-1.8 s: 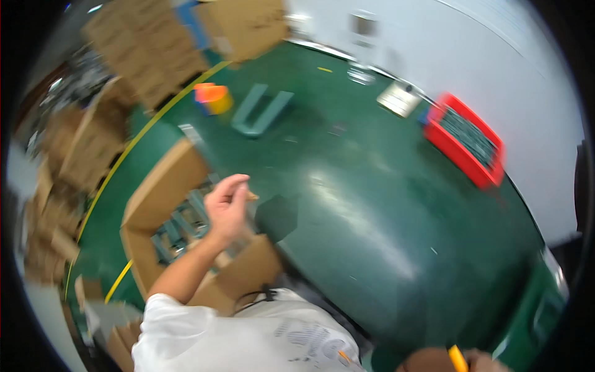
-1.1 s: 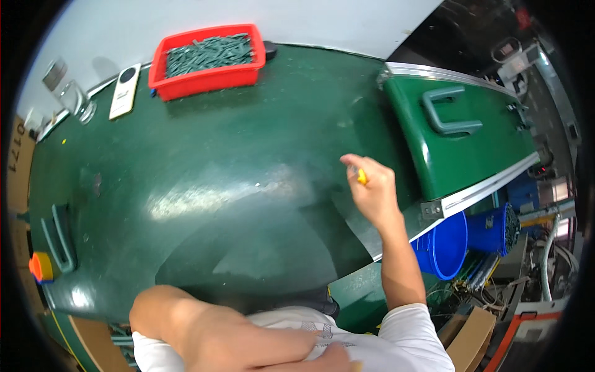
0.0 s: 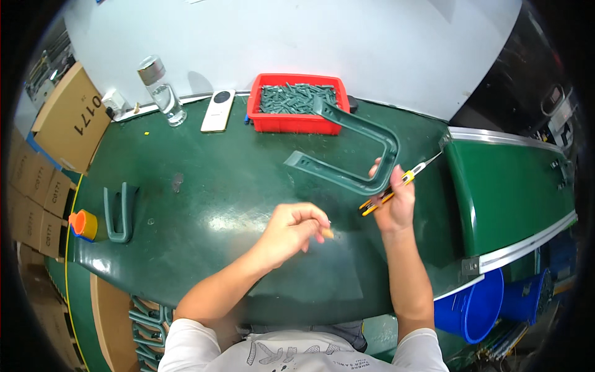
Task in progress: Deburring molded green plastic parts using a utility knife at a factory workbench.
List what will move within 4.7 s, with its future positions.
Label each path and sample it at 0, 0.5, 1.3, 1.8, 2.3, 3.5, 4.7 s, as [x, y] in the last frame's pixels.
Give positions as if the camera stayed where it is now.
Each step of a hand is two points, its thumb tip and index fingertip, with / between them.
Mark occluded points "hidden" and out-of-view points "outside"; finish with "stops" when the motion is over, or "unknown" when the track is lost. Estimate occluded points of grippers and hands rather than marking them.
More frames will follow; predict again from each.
yellow utility knife: [402, 181] [338, 209] [337, 206] [327, 218] [357, 240] [329, 215] [321, 221]
green U-shaped plastic part: [388, 156] [293, 227] [290, 214] [288, 218] [256, 220] [257, 172] [252, 172]
left hand: [322, 216]/[328, 211] [260, 197]/[260, 204] [286, 219]/[279, 221] [285, 225]/[280, 233] [242, 194]/[245, 201] [290, 221]/[289, 204] [289, 225]/[288, 210]
right hand: [399, 166]/[380, 162] [313, 213]/[319, 196] [317, 199]/[317, 202] [310, 216]/[310, 222] [337, 221]/[329, 223] [323, 219]/[327, 207] [317, 227]/[325, 220]

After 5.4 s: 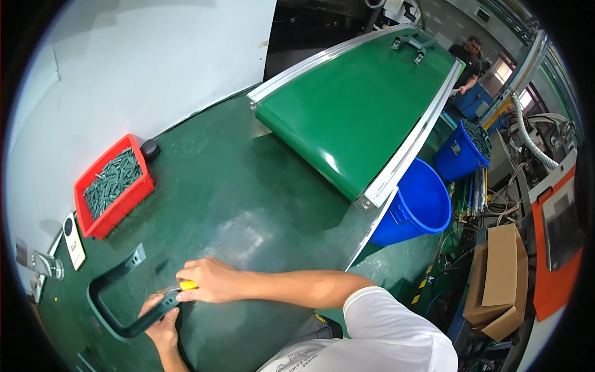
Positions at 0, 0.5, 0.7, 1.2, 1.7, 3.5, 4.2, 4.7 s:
yellow utility knife: [188, 286] [187, 281] [184, 275] [184, 282] [190, 278] [198, 273] [202, 292] [209, 300]
green U-shaped plastic part: [100, 309] [98, 323] [98, 321] [110, 341] [126, 347] [119, 327] [108, 316] [106, 314]
left hand: [176, 307]/[160, 296] [170, 305]/[151, 293] [166, 305]/[147, 292] [175, 304]/[161, 297] [180, 305]/[163, 298] [201, 325]/[182, 307] [186, 322]/[170, 301] [183, 318]/[166, 299]
right hand: [182, 298]/[189, 284] [183, 293]/[191, 295] [177, 289]/[188, 292] [183, 293]/[185, 293] [188, 287]/[193, 280] [191, 284]/[196, 275] [198, 293]/[213, 294] [207, 304]/[217, 302]

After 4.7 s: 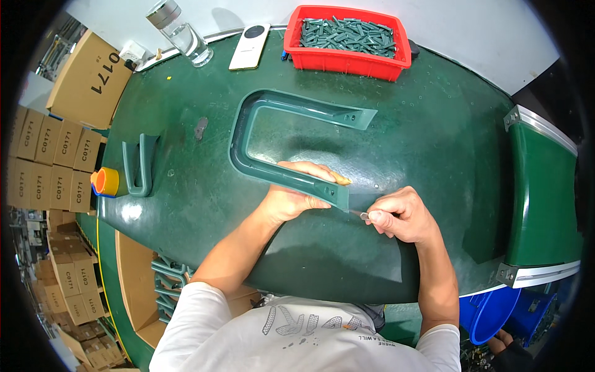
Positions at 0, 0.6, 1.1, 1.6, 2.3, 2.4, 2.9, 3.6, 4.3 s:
yellow utility knife: [367, 217] [385, 185] [381, 186] [411, 162] [396, 167] [398, 168] [423, 185] [416, 200] hidden
green U-shaped plastic part: [242, 130] [244, 125] [245, 125] [254, 128] [255, 129] [256, 130] [266, 134] stops
left hand: [331, 209]/[332, 178] [328, 188]/[324, 161] [329, 190]/[325, 164] [334, 212]/[336, 184] [333, 225]/[338, 191] [330, 227]/[337, 192] [333, 243]/[343, 211] stops
right hand: [367, 221]/[368, 224] [376, 190]/[381, 176] [374, 190]/[378, 178] [405, 163]/[409, 154] [391, 169]/[395, 161] [391, 169]/[395, 161] [423, 154]/[411, 156] [416, 173]/[401, 193] unknown

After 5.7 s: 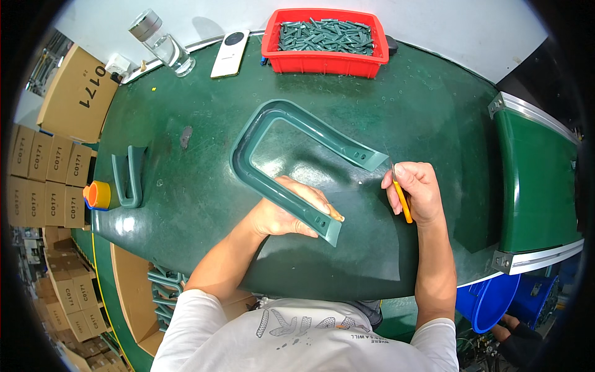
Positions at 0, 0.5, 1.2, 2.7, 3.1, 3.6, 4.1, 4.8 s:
yellow utility knife: [400, 192] [393, 178] [408, 177] [328, 190] [325, 188] [402, 179] [415, 178] [412, 172]
green U-shaped plastic part: hidden [251, 137] [236, 129] [253, 137] [250, 137] [222, 154] [109, 269] [182, 316]
right hand: [397, 166]/[386, 187] [394, 171]/[389, 186] [411, 145]/[396, 163] [332, 202]/[332, 190] [340, 201]/[335, 185] [400, 159]/[388, 156] [409, 154]/[400, 147] [406, 153]/[398, 144]

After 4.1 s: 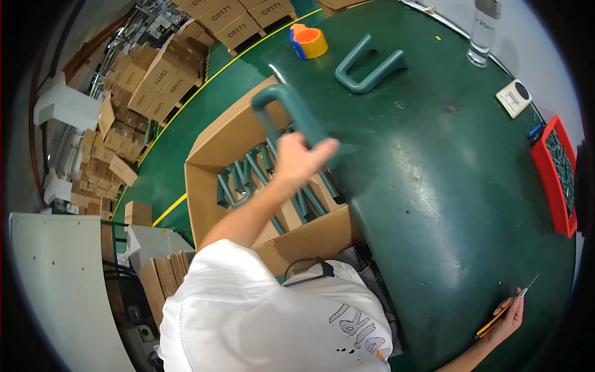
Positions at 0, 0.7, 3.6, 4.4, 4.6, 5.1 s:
yellow utility knife: [502, 313] [505, 308] hidden [514, 280] stops
green U-shaped plastic part: [274, 98] [253, 192] [271, 212] hidden hidden hidden
green U-shaped plastic part: hidden hidden [499, 293] [495, 265] [494, 271] [505, 254]
left hand: [336, 141]/[329, 150] [277, 211]/[273, 219] [478, 298]/[510, 276] [509, 238]/[503, 250] [503, 250]/[498, 258] [501, 248]/[503, 247]
right hand: [518, 297]/[518, 286] [518, 294]/[519, 283] [538, 312]/[549, 299] [509, 264]/[519, 259] [513, 266]/[518, 261] [518, 258]/[508, 262]

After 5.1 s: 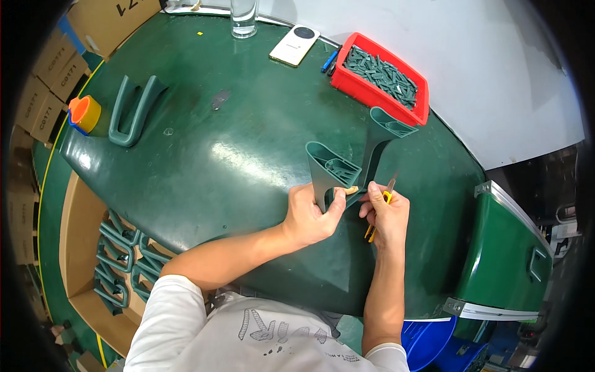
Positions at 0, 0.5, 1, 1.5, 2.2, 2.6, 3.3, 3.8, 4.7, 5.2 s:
yellow utility knife: [385, 200] [348, 230] [392, 190] [362, 221] [363, 210] [362, 208] [366, 206] [372, 223] [369, 221] [378, 207]
green U-shaped plastic part: [353, 191] [328, 171] [341, 205] [335, 202] [329, 134] [335, 137] [324, 129] [262, 127] [272, 128] [288, 146]
left hand: [342, 192]/[344, 190] [326, 168]/[334, 170] [334, 165]/[332, 189] [334, 175]/[342, 151] [338, 196]/[340, 184] [336, 196]/[336, 186] [335, 201]/[337, 186] [330, 211]/[336, 187] [333, 221]/[340, 195] [340, 238]/[347, 210]
right hand: [373, 183]/[365, 191] [339, 217]/[332, 221] [381, 170]/[384, 162] [349, 206]/[338, 213] [360, 208]/[367, 208] [357, 208]/[365, 208] [361, 207]/[369, 208] [364, 224]/[370, 222] [363, 222]/[367, 222] [372, 207]/[376, 208]

